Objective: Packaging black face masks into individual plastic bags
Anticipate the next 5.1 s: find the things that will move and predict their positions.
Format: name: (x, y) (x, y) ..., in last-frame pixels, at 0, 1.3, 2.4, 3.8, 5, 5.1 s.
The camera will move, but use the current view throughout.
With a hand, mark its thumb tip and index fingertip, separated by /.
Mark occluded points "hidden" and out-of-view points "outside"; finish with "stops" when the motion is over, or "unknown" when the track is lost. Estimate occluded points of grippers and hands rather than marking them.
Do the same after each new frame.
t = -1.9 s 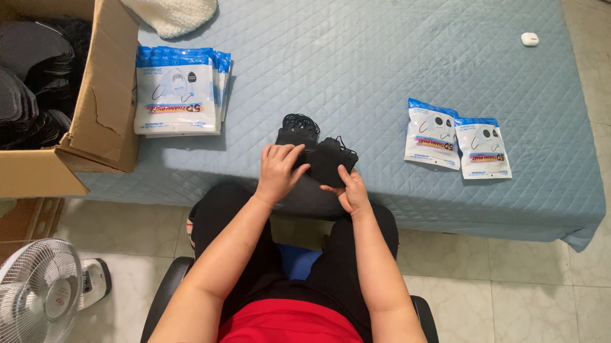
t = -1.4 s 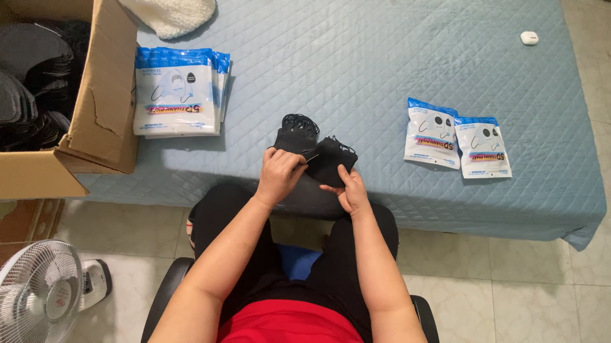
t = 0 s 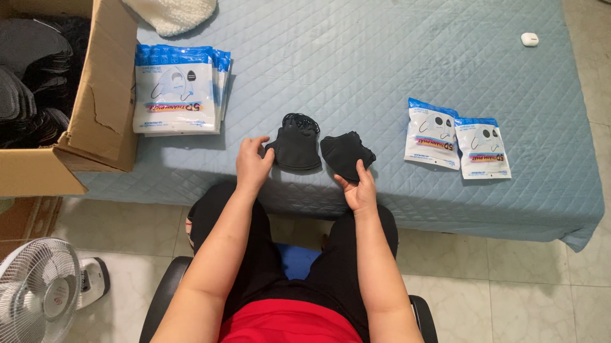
bunch of black face masks: (346, 155) (345, 157) (343, 156) (331, 162) (350, 156) (350, 156)
left hand: (270, 151)/(268, 139) (289, 171)/(278, 131) (292, 173)/(279, 132) (309, 166)/(304, 150) (276, 151)/(278, 141) (274, 151)/(278, 142)
right hand: (360, 160)/(356, 159) (358, 161)/(353, 158) (356, 161)/(351, 159) (343, 165)/(337, 161) (364, 160)/(360, 159) (364, 160)/(360, 159)

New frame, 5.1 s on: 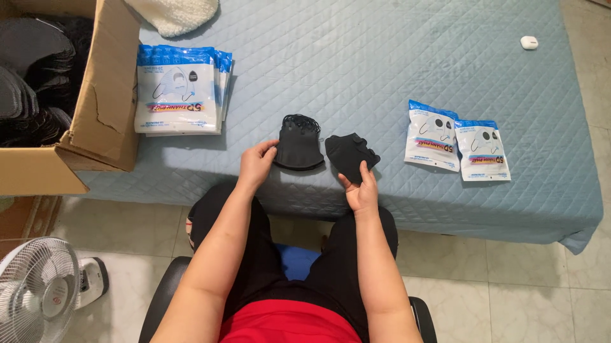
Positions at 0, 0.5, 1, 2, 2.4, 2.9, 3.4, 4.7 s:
bunch of black face masks: (350, 156) (347, 157) (347, 156) (331, 163) (332, 162) (333, 163) (350, 158) (330, 163)
left hand: (275, 152)/(278, 143) (274, 150)/(277, 142) (275, 152)/(278, 144) (308, 165)/(304, 151) (306, 165)/(307, 151) (297, 160)/(300, 155) (274, 150)/(276, 141) (305, 161)/(302, 148)
right hand: (364, 161)/(360, 160) (362, 160)/(357, 158) (361, 160)/(356, 158) (342, 165)/(338, 163) (341, 165)/(337, 162) (346, 162)/(340, 161) (363, 160)/(357, 158) (337, 170)/(338, 165)

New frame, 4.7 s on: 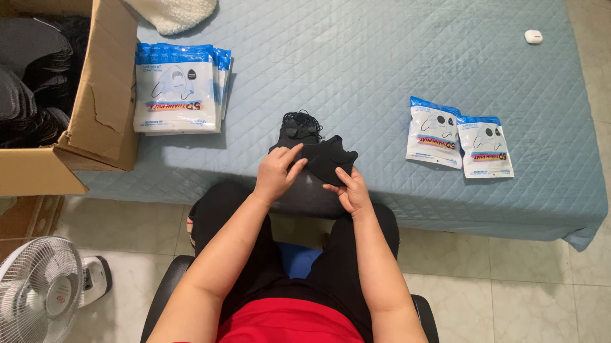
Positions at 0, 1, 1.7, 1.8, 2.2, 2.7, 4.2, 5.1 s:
bunch of black face masks: (330, 161) (344, 159) (350, 155) (348, 155) (339, 158) (327, 161) stops
left hand: (305, 159)/(302, 146) (282, 147)/(283, 142) (274, 150)/(277, 139) (275, 150)/(278, 140) (290, 160)/(281, 131) (295, 172)/(286, 131) (301, 161)/(294, 136) (297, 157)/(300, 153)
right hand: (337, 168)/(339, 163) (350, 163)/(346, 161) (363, 159)/(359, 158) (361, 159)/(357, 158) (355, 160)/(349, 158) (344, 163)/(337, 159) stops

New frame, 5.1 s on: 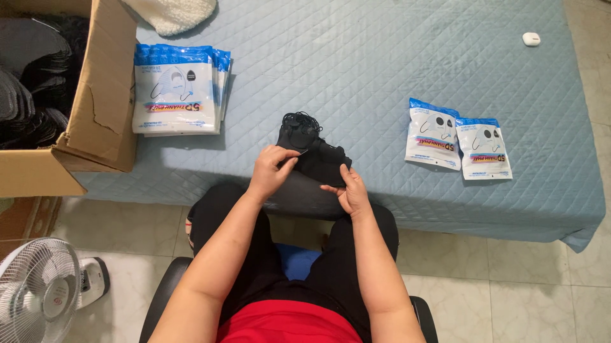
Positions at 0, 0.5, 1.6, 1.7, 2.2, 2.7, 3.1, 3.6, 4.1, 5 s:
bunch of black face masks: (325, 164) (348, 156) (328, 164) (326, 164) (326, 164) (344, 161) (348, 159) (351, 158) (335, 163) (328, 167)
left hand: (296, 158)/(299, 154) (275, 147)/(277, 138) (292, 153)/(292, 145) (300, 158)/(299, 149) (299, 162)/(302, 152) (274, 143)/(276, 137) (273, 150)/(274, 142) (272, 152)/(274, 145) (281, 151)/(283, 141) (304, 167)/(303, 160)
right hand: (343, 165)/(337, 165) (366, 159)/(359, 159) (344, 166)/(339, 164) (340, 167)/(336, 164) (341, 167)/(337, 166) (358, 162)/(351, 159) (369, 158)/(357, 157) (371, 158)/(360, 157) (353, 163)/(345, 162) (339, 167)/(335, 168)

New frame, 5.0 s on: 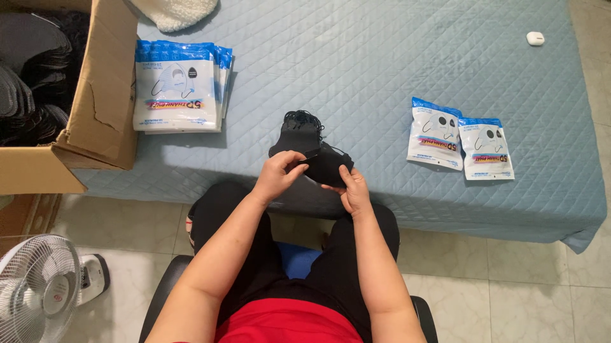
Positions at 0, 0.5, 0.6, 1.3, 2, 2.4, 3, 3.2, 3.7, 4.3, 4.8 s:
stack of black face masks: (299, 135) (299, 135) (299, 135) (299, 135) (299, 135) (299, 135) (290, 150) (288, 153) (296, 161) (282, 173) (287, 174)
bunch of black face masks: (329, 166) (348, 159) (354, 158) (340, 163) (321, 175) hidden hidden hidden hidden hidden hidden
left hand: (306, 165)/(305, 159) (274, 140)/(271, 135) (271, 139)/(268, 132) (278, 146)/(278, 137) (305, 170)/(307, 163) (281, 145)/(281, 132) (289, 159)/(276, 147) (291, 163)/(277, 145) (295, 173)/(291, 143) (295, 156)/(298, 150) (290, 150)/(283, 130)
right hand: (340, 165)/(337, 166) (362, 159)/(355, 160) (368, 159)/(362, 159) (351, 165)/(349, 163) (329, 175)/(327, 166) (363, 160)/(356, 149) (306, 162)/(320, 149) (306, 166)/(319, 153) (319, 172)/(323, 155) (312, 169)/(311, 161) (313, 171)/(313, 161)

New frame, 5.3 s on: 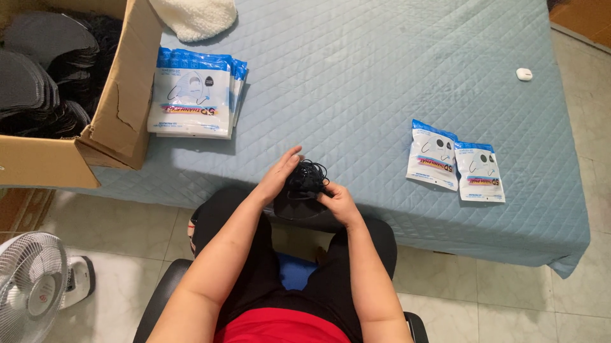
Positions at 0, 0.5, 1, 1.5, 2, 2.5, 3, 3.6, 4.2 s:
stack of black face masks: (305, 189) (315, 188) (324, 188) (325, 189) (324, 181) (289, 157) (281, 158) (284, 153) (287, 154)
left hand: (299, 156)/(302, 147) (314, 186)/(320, 175) (319, 207)/(333, 170) (312, 205)/(332, 176) (314, 194)/(325, 168) (293, 152)/(280, 143) (291, 149)/(280, 141) (284, 139)/(274, 130) (291, 147)/(283, 141)
right hand: (313, 195)/(311, 185) (319, 187)/(318, 174) (326, 183)/(328, 171) (328, 186)/(328, 170) (345, 172)/(331, 173) (342, 170)/(327, 170) (264, 139)/(266, 126) (206, 135)/(202, 118) (209, 125)/(207, 120)

